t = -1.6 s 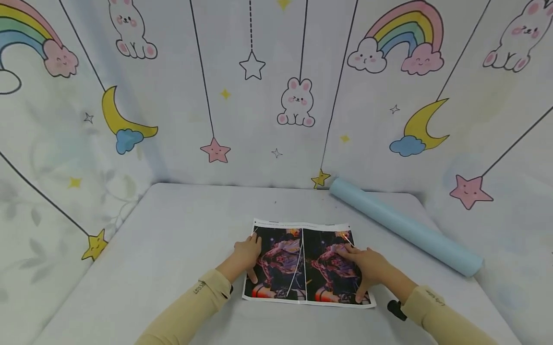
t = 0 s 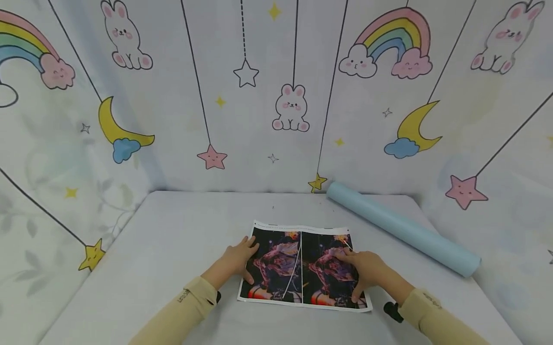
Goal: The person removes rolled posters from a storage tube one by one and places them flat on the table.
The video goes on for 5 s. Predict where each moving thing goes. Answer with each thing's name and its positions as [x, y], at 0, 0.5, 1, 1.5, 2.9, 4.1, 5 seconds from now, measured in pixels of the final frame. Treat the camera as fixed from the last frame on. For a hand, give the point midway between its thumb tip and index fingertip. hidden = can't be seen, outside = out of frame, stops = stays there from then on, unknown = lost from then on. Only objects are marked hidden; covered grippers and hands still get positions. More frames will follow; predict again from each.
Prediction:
stack of dark photo posters: [302, 266] [298, 263] [299, 261] [299, 257] [296, 255] stops
left hand: [258, 265] [253, 261] [254, 261] [259, 258] [275, 281] [263, 280] [263, 282]
right hand: [346, 278] [345, 269] [337, 267] [336, 270] [320, 285] [315, 271] [314, 239]

